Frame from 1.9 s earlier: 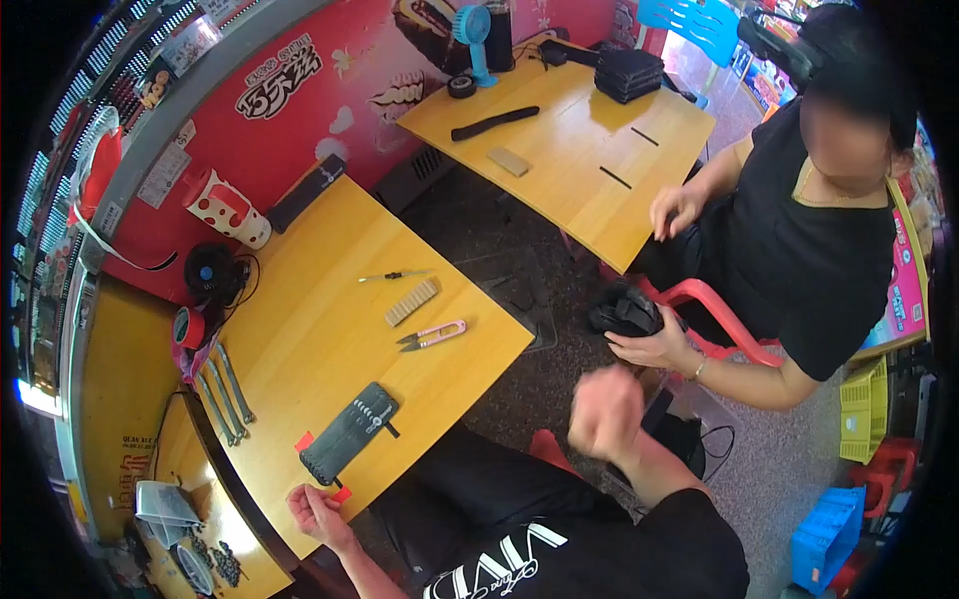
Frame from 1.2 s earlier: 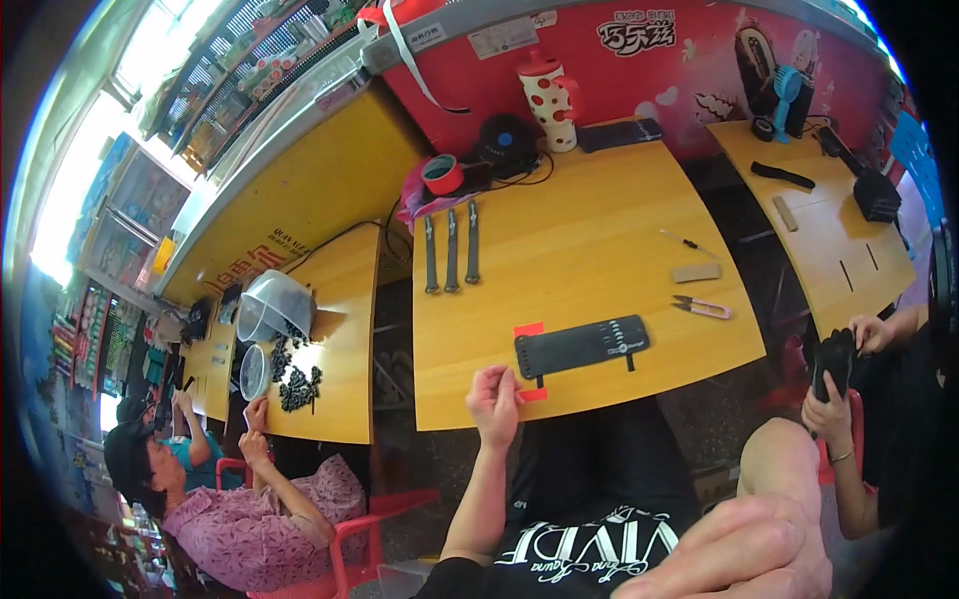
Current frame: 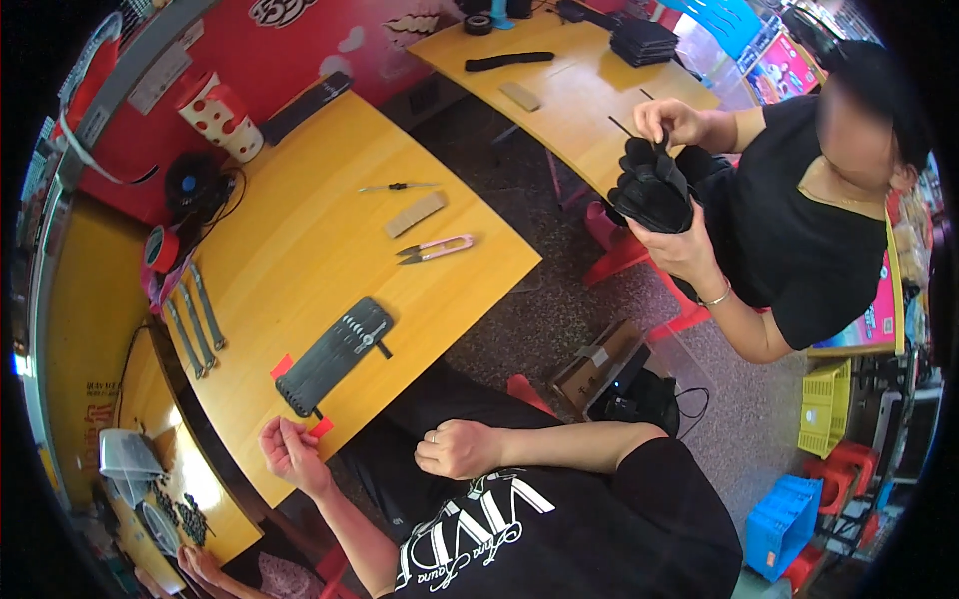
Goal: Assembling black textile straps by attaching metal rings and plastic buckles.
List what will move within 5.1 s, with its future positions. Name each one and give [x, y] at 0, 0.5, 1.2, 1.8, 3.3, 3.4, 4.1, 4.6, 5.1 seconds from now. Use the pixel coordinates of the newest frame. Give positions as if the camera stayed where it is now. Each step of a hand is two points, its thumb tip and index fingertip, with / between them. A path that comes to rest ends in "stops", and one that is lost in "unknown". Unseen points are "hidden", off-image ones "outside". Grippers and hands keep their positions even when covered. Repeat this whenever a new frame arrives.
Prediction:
pink thread snips: [436, 249] [436, 249] [436, 249] [436, 249] hidden hidden [643, 304] [640, 324] [634, 297]
bundle of black straps: [655, 187] [655, 187] [655, 187] [655, 187] [655, 187] [655, 187] [652, 201] [598, 215] [624, 234]
black binding band: hidden hidden hidden hidden [637, 193] [637, 193] [604, 207] [575, 219] [588, 246]
left hand: [281, 422]/[282, 419] [282, 423]/[282, 420] [285, 421]/[286, 419] [289, 417]/[290, 416] [289, 415]/[291, 415] [290, 416]/[292, 414] [601, 240]/[642, 168] [559, 252]/[603, 228] [565, 279]/[617, 249]
right hand: [438, 469]/[433, 459] [437, 469]/[432, 461] [440, 466]/[427, 456] [439, 404]/[426, 395] [665, 184]/[673, 193] [662, 185]/[673, 195] [652, 302]/[632, 302] [652, 325]/[631, 317] [633, 310]/[634, 295]

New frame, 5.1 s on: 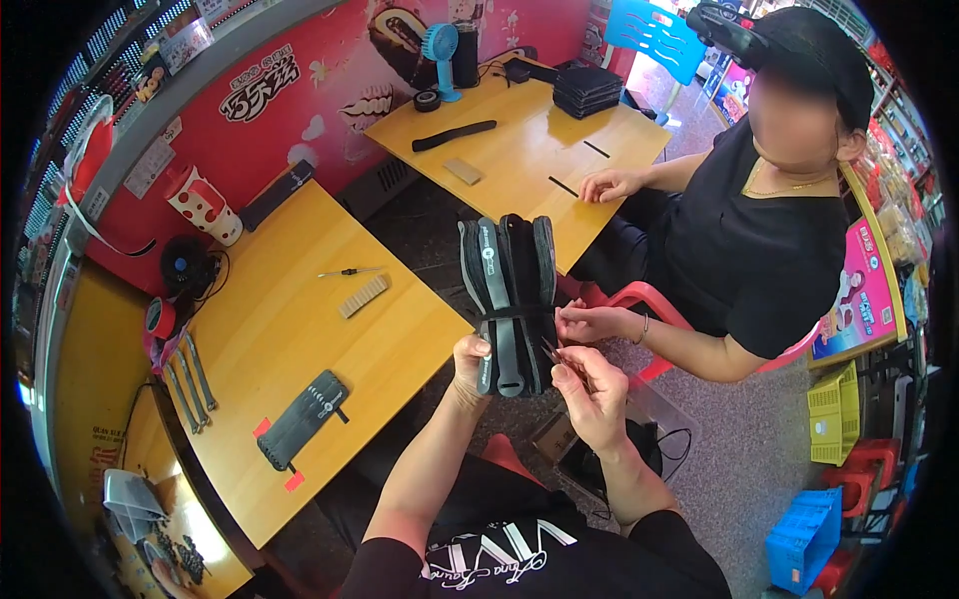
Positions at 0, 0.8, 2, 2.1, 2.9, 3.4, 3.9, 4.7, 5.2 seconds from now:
pink thread snips: [557, 356] [442, 334] [421, 374] [421, 374] [419, 372] [428, 360] [424, 375] [448, 317] [418, 367]
bundle of black straps: [509, 305] [394, 326] [363, 353] [362, 353] [361, 351] [355, 354] [349, 352] [359, 363] [346, 360]
black binding band: [512, 311] [412, 309] [421, 349] [421, 349] [430, 349] hidden hidden [430, 349] hidden
left hand: [485, 346]/[546, 310] [381, 321]/[406, 323] [401, 366]/[392, 348] [402, 367]/[393, 349] [412, 370]/[391, 350] [414, 373]/[375, 352] [422, 374]/[384, 355] [422, 372]/[397, 357] [426, 371]/[392, 359]
right hand: [555, 369]/[557, 354] [457, 335]/[432, 300] [422, 380]/[425, 358] [421, 380]/[424, 359] [426, 387]/[426, 363] [429, 371]/[430, 350] [433, 388]/[428, 366] [456, 336]/[456, 321] [415, 372]/[427, 356]

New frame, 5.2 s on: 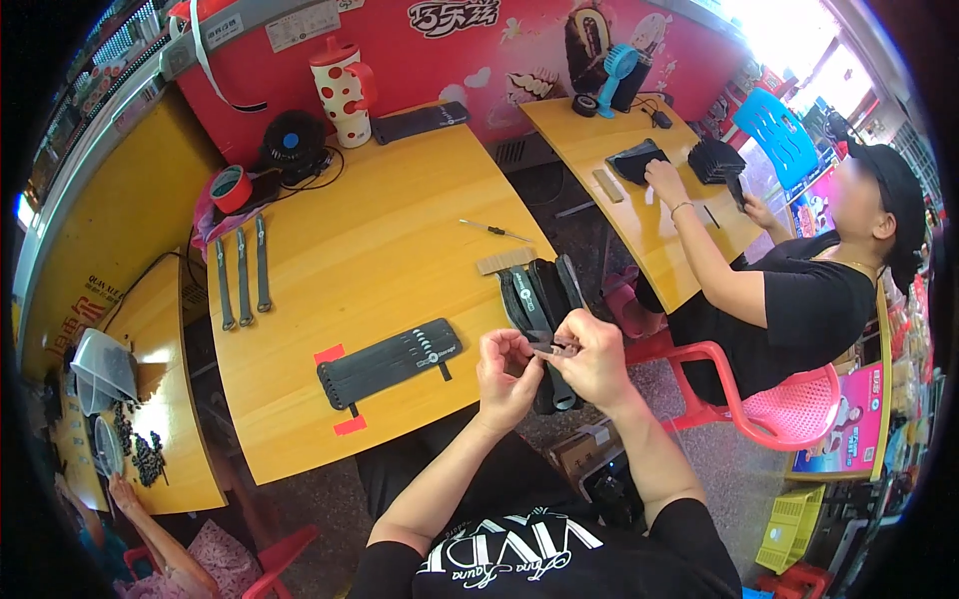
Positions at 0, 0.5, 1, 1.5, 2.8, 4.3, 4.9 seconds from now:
pink thread snips: [551, 349] [524, 360] [556, 328] hidden [600, 299] [607, 298] [610, 307]
bundle of black straps: [542, 320] [544, 315] [548, 331] [550, 327] [504, 323] [527, 328] [517, 304]
dark strap with white logo: hidden hidden hidden hidden hidden [471, 289] [625, 265]
left hand: [542, 355]/[516, 332] [538, 356]/[514, 335] [542, 362]/[522, 343] [538, 352]/[537, 341] [502, 361]/[505, 345] [491, 327]/[502, 300] [616, 297]/[590, 291]
right hand: [545, 353]/[569, 342] [542, 355]/[546, 346] [554, 346]/[565, 336] [547, 345]/[573, 341] [576, 312]/[579, 302] [577, 304]/[583, 298] [587, 306]/[588, 303]

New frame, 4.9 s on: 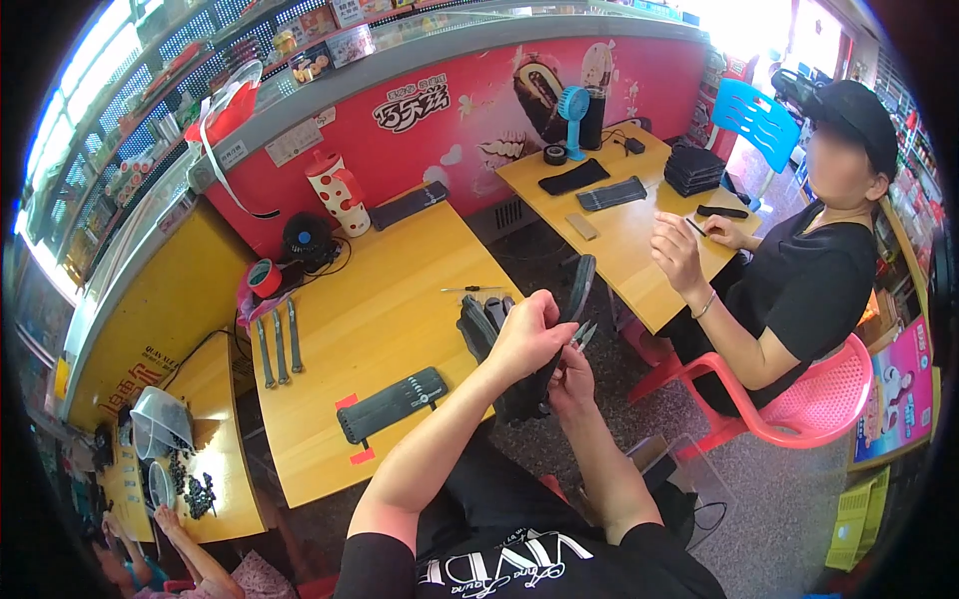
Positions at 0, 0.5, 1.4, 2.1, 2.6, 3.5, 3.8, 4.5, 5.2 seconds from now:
pink thread snips: [581, 337] [585, 334] hidden [632, 423] [665, 435] hidden hidden hidden hidden
bundle of black straps: [494, 347] [497, 346] [512, 380] [397, 501] [263, 501] [264, 489] [303, 450] [222, 422] [214, 413]
dark strap with white logo: [577, 297] [591, 297] [632, 364] hidden hidden hidden hidden hidden hidden
left hand: [573, 327]/[549, 326] [575, 332]/[557, 330] [516, 388]/[526, 386] [362, 516]/[409, 472] [239, 507]/[242, 468] [251, 490]/[261, 466] [313, 465]/[271, 436] [234, 422]/[206, 425] [237, 421]/[198, 404]
right hand: [559, 339]/[559, 337] [560, 338]/[558, 339] [588, 374]/[558, 389] [606, 439]/[612, 434] [646, 430]/[651, 428] [593, 409]/[595, 401] [624, 444]/[623, 437] [629, 444]/[630, 443] [625, 453]/[623, 450]

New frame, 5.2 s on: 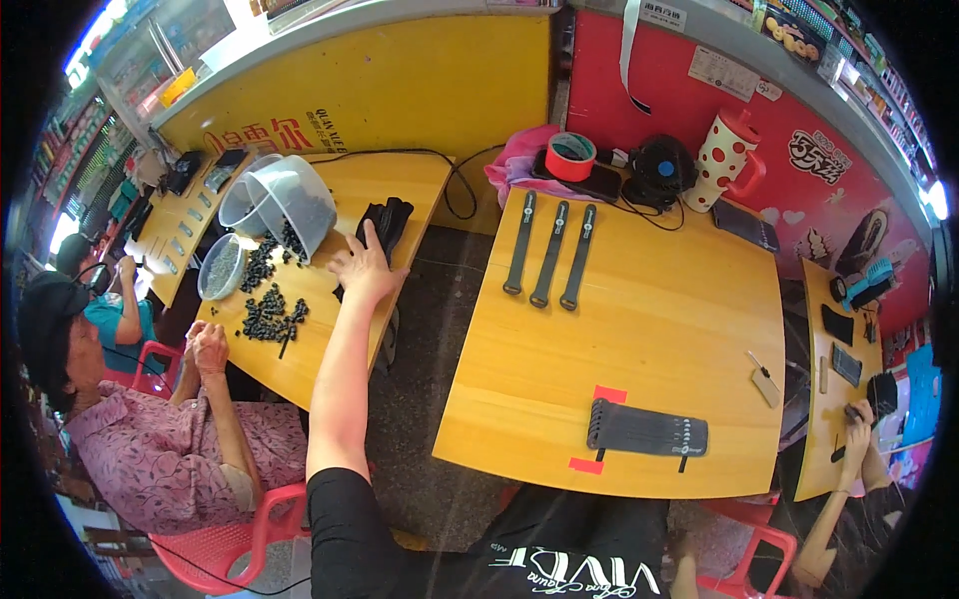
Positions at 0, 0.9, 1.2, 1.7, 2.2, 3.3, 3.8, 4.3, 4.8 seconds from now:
pink thread snips: hidden [736, 506] [737, 439] stops
left hand: [401, 268]/[362, 216] [548, 436]/[548, 413] [514, 442]/[507, 422] [425, 401]/[410, 370] [565, 441]/[572, 426] [666, 489]/[681, 441] unknown
right hand: [664, 542]/[664, 539] [729, 500]/[743, 495] [740, 448]/[746, 441] [738, 447]/[743, 442] [736, 456]/[743, 452] [698, 463]/[709, 456] [693, 465]/[702, 464] [699, 463]/[703, 468] [671, 476]/[690, 452]

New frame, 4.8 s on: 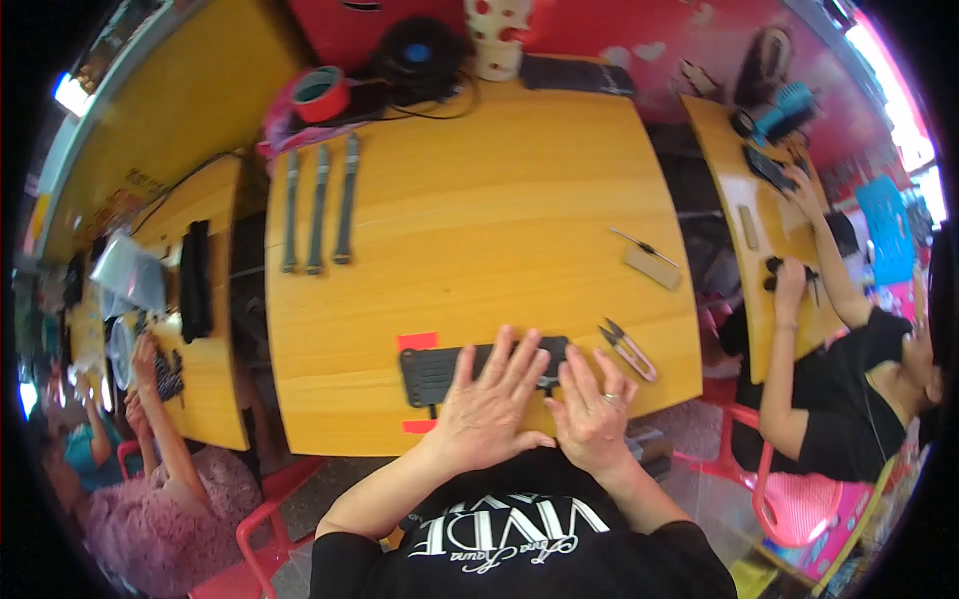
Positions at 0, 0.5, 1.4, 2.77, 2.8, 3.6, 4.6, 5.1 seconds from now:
dark strap with logo and end ring: [289, 213] [291, 204] [530, 528] [501, 396] [501, 396] stops
left hand: [550, 438]/[536, 351] [345, 260]/[335, 248] [449, 457]/[444, 458] [427, 410]/[425, 404] stops
right hand: [554, 403]/[569, 370] [561, 391]/[579, 362] [612, 483]/[604, 383] [586, 388]/[589, 380] stops

